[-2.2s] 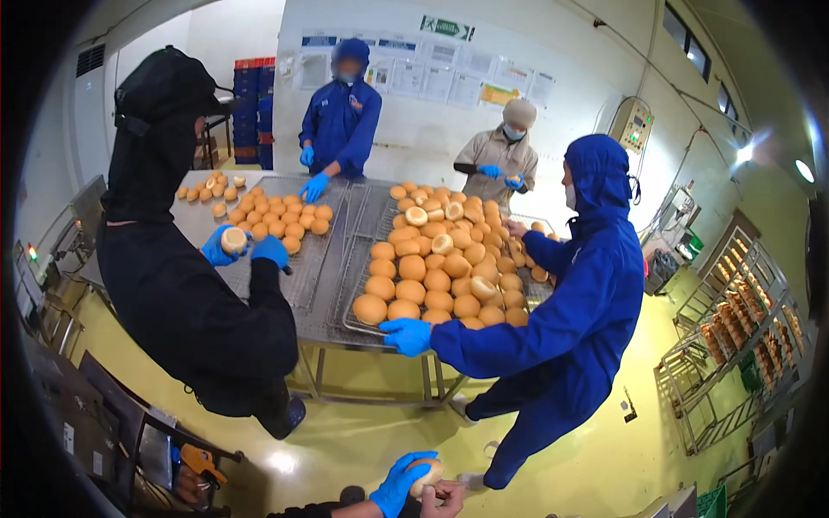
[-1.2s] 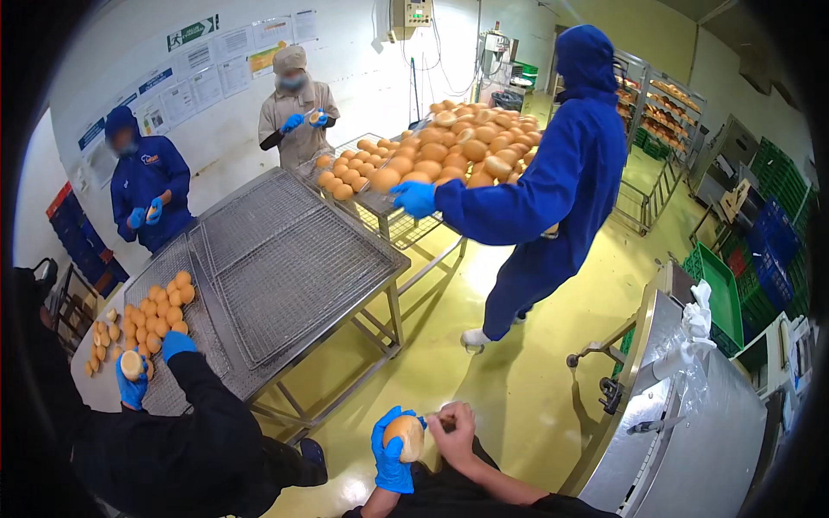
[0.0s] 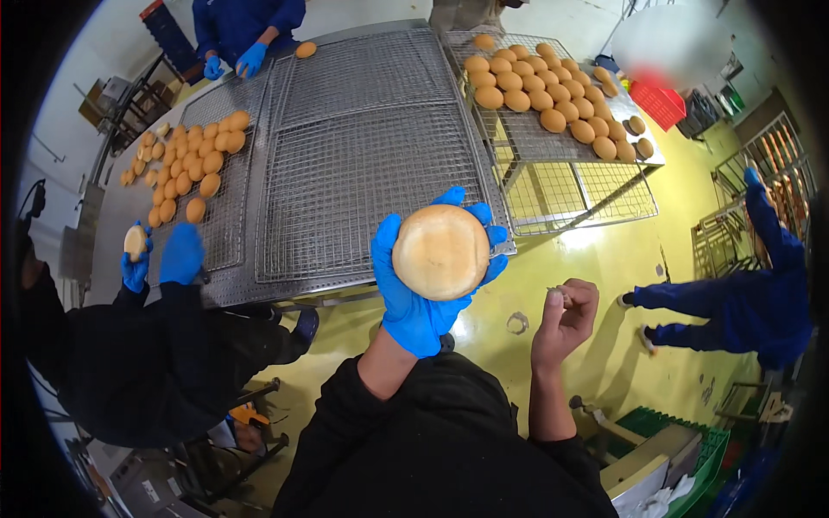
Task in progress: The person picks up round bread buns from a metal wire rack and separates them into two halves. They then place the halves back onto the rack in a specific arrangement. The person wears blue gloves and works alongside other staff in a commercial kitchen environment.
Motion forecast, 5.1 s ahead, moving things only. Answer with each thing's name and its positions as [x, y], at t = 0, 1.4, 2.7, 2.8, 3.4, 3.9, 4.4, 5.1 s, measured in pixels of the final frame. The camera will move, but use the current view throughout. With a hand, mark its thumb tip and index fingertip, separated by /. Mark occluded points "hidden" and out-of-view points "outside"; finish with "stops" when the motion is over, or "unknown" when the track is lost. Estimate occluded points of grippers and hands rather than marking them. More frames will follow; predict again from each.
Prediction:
round bread bun: [440, 253] [461, 324] [469, 328] [474, 330] [479, 318] [459, 282] [450, 294] [456, 304]
small metal blade: [560, 293] [516, 311] [517, 320] [506, 328] [501, 329] [531, 298] [495, 320] [495, 335]
left hand: [386, 217]/[455, 191] [403, 321]/[423, 225] [432, 326]/[443, 233] [432, 324]/[446, 234] [446, 318]/[453, 233] [394, 253]/[454, 215] [387, 276]/[436, 219] [398, 282]/[445, 224]
right hand: [552, 289]/[559, 293] [491, 312]/[523, 308] [492, 318]/[525, 314] [490, 319]/[523, 314] [487, 317]/[518, 310] [510, 296]/[535, 292] [484, 321]/[509, 320] [482, 326]/[510, 324]

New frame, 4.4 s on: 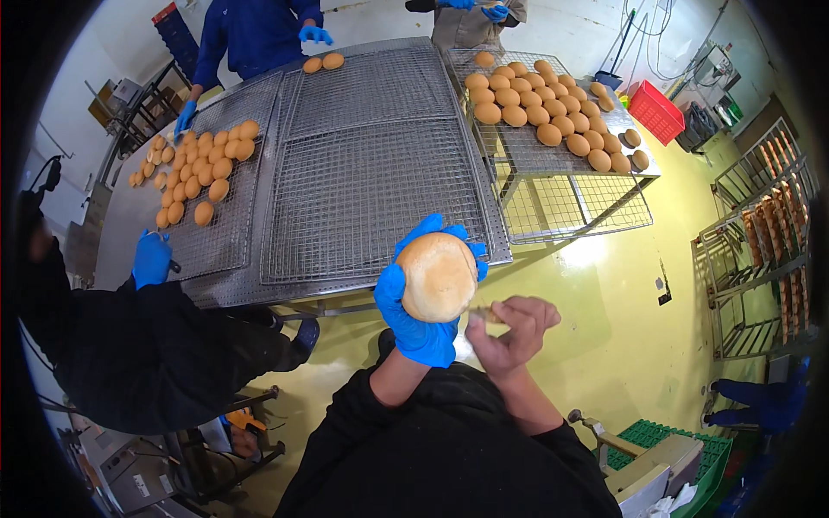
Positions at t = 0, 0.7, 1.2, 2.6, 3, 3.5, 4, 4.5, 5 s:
round bread bun: [437, 277] [442, 285] [461, 294] [371, 230] [366, 227] [305, 259] stops
round bread bun: hidden [284, 248] [284, 248] [330, 236] [327, 242] [271, 266] stops
round bread bun: [219, 189] [219, 189] [219, 189] [219, 189] [219, 189] [219, 189] [224, 199] [263, 144] [423, 268]
left hand: [382, 266]/[429, 220] [392, 271]/[437, 224] [434, 297]/[456, 239] [398, 247]/[371, 223] [391, 242]/[357, 235] [327, 279]/[300, 258] [237, 192]/[223, 196] [250, 149]/[269, 142] [438, 283]/[444, 244]
right hand: [473, 315]/[496, 312] [471, 319]/[497, 315] [483, 299]/[505, 297] [421, 185]/[426, 193] [447, 169]/[451, 178] [435, 162]/[442, 173] [473, 199]/[476, 217] [428, 201]/[433, 213] [471, 269]/[481, 273]

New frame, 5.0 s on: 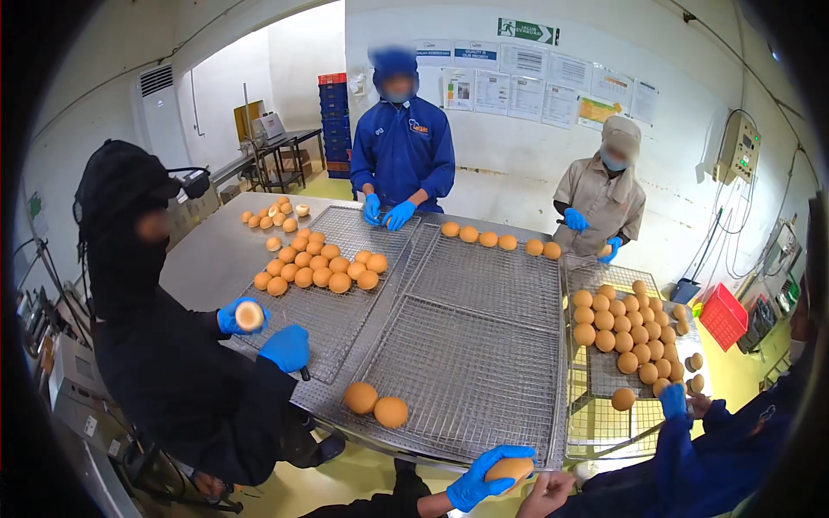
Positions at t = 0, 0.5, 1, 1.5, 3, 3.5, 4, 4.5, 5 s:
round bread bun: [509, 470] [510, 506] [519, 507] outside [379, 517] [404, 515] [397, 497] [423, 503] [263, 328]
left hand: [511, 481]/[525, 452] [514, 514]/[527, 485] [506, 499]/[528, 475] outside/[565, 491] [389, 508]/[387, 515] [414, 504]/[410, 510] [412, 492]/[408, 497] [425, 499]/[432, 493] [215, 319]/[265, 274]
right hand: [536, 475]/[542, 479] [532, 503]/[538, 503] [549, 495]/[552, 506] outside outside outside outside outside [468, 514]/[483, 517]

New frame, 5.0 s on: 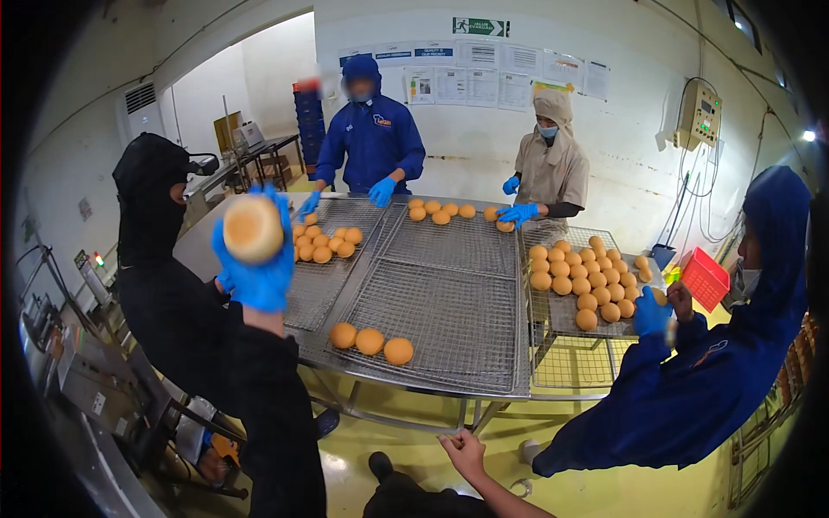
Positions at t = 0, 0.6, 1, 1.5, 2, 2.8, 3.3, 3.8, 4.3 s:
round bread bun: [254, 228] [370, 301] [353, 311] [398, 402] [421, 416] [356, 344] [345, 314] [360, 322] [396, 348]
small metal blade: hidden hidden hidden [467, 422] [440, 432] [417, 364] [401, 358] [391, 364] [416, 384]
left hand: [224, 222]/[257, 194] [344, 292]/[364, 284] [328, 310]/[341, 296] [359, 388]/[399, 366] [408, 425]/[415, 388] [334, 334]/[370, 323] [335, 302]/[369, 298] [353, 306]/[391, 309] [389, 325]/[427, 341]
right hand: [439, 441]/[456, 446] [377, 461]/[380, 453] outside/[387, 517] [455, 426]/[463, 422] [438, 419]/[451, 422] [409, 358]/[417, 359] [392, 353]/[402, 353] [382, 361]/[394, 360] [412, 383]/[422, 384]

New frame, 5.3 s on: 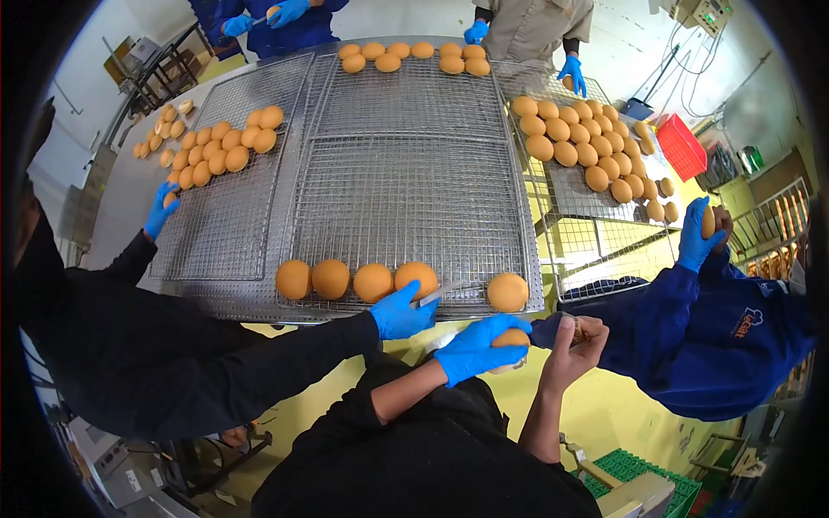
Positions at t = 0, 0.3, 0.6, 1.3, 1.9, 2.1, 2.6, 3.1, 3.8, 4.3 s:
round bread bun: [506, 348] [499, 295] [462, 282] stops
round bread bun: [237, 158] [237, 158] [237, 158] [236, 162] [244, 139] [355, 157] [350, 221] [290, 204] [413, 333] [469, 411]
small metal blade: [574, 326] [587, 331] hidden hidden hidden hidden hidden hidden hidden [497, 401]
left hand: [524, 352]/[526, 327] [509, 310]/[503, 277] [469, 299]/[467, 264] [253, 162]/[239, 156] [221, 141]/[236, 128] [317, 143]/[343, 124] [326, 199]/[323, 196] [262, 215]/[273, 191] [360, 305]/[404, 272] [420, 403]/[449, 327]
right hand: [562, 319]/[574, 325] [578, 325]/[586, 333] [567, 315]/[567, 326] [521, 278]/[518, 289] [492, 271]/[499, 273] [441, 317]/[465, 295] [357, 383]/[367, 369] [407, 424]/[403, 409] [503, 357]/[501, 355] [491, 386]/[506, 386]

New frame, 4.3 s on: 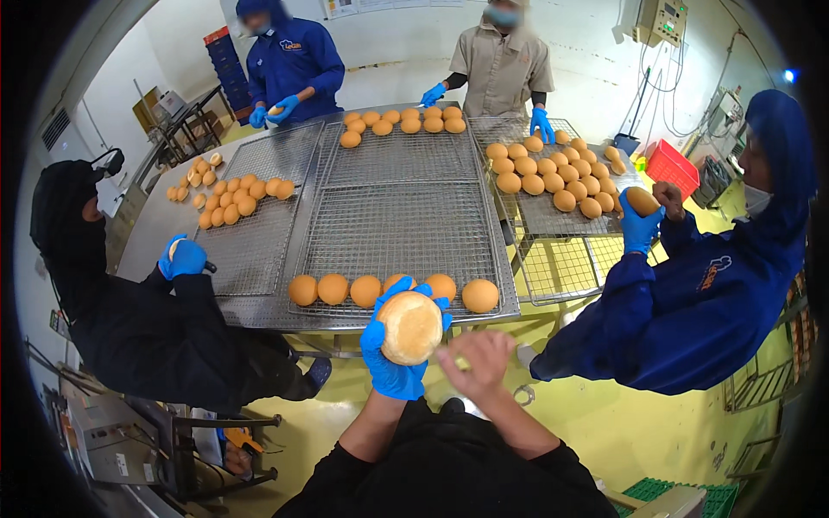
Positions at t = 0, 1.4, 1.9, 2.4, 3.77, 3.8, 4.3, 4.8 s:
round bread bun: [409, 328] [423, 323] [430, 316] [450, 321] [444, 257] stops
round bread bun: [284, 189] [284, 189] [284, 189] [284, 189] [287, 194] [286, 197] [331, 146] [470, 294]
small metal blade: [452, 355] [472, 318] [479, 321] [492, 311] hidden hidden hidden hidden
left hand: [373, 321]/[402, 280] [382, 309]/[420, 281] [390, 298]/[437, 280] [423, 300]/[454, 282] [295, 198]/[281, 199] [295, 198]/[281, 199] [315, 157]/[344, 142] [424, 303]/[457, 266]
right hand: [446, 341]/[458, 339] [465, 328]/[478, 320] [470, 335]/[482, 332] [474, 329]/[488, 321] [513, 291]/[516, 297] [516, 293]/[516, 301] [485, 276]/[489, 280] [494, 327]/[509, 324]

